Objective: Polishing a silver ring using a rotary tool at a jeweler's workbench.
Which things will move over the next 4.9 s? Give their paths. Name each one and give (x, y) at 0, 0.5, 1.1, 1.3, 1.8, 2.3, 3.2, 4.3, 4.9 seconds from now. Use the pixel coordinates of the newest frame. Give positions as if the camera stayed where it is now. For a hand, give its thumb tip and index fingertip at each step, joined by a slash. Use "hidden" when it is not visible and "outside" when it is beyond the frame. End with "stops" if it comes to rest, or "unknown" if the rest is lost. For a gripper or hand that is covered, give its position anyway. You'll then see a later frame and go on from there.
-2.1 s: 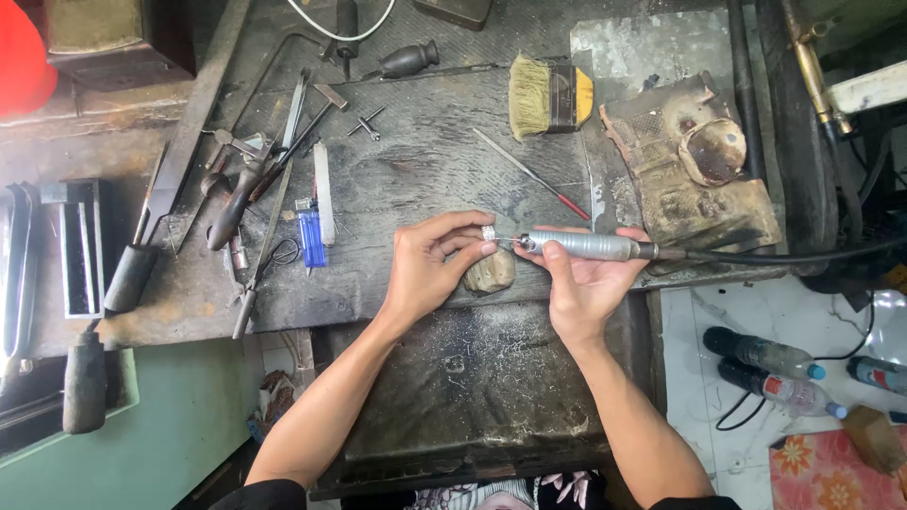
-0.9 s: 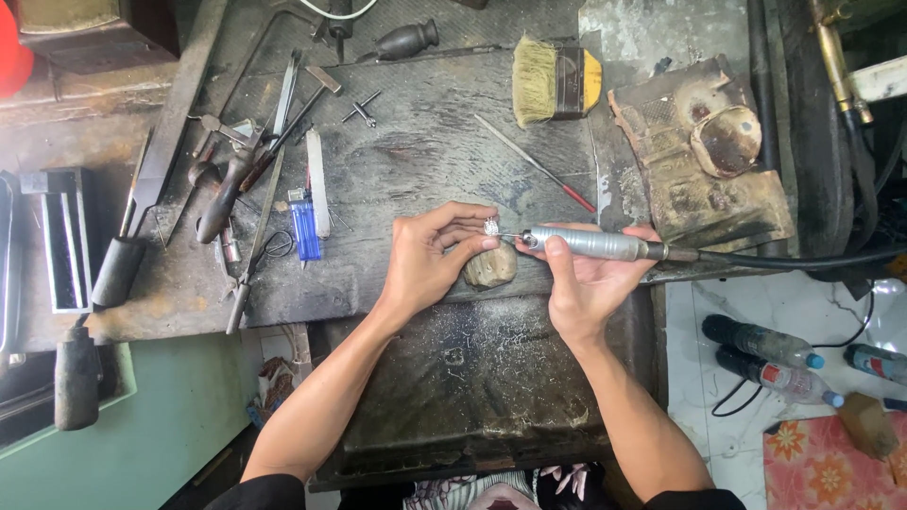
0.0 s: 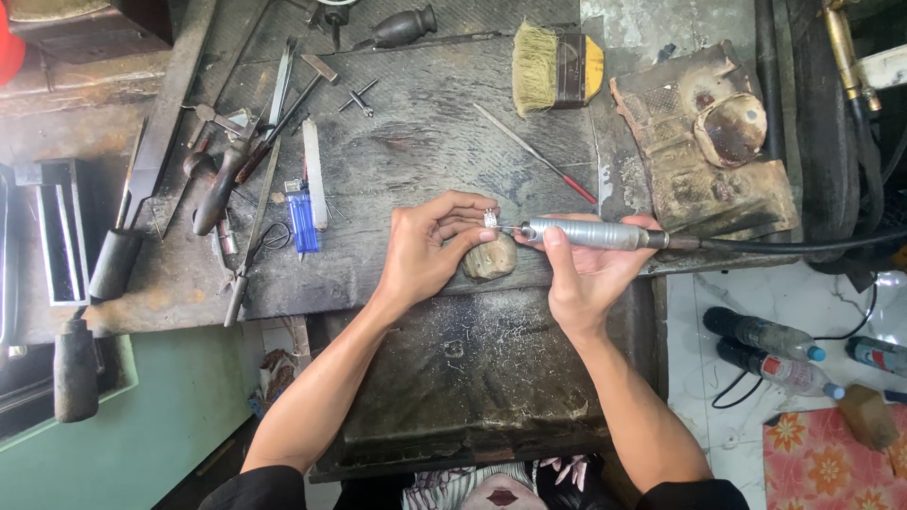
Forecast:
right hand: (541, 230)/(615, 217) (544, 230)/(618, 217) (544, 229)/(615, 217) (552, 228)/(624, 216) (553, 229)/(623, 218) (561, 228)/(626, 219) (557, 233)/(630, 227) stops

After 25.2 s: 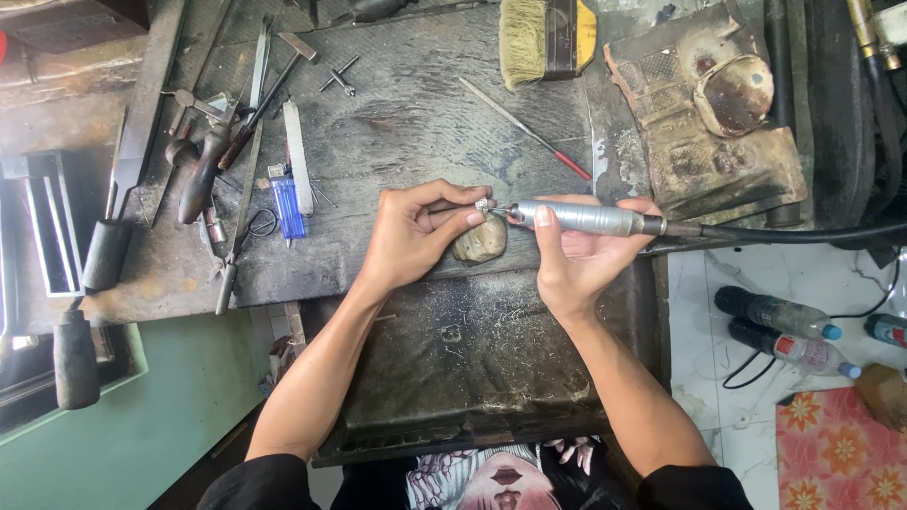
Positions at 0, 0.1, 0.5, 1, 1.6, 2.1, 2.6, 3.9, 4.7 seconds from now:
right hand: (535, 208)/(610, 208) (534, 209)/(610, 209) (533, 211)/(611, 209) (542, 211)/(622, 214) (539, 212)/(621, 211) (539, 212)/(622, 213) (541, 217)/(624, 218) (540, 218)/(622, 222) (539, 211)/(611, 208)

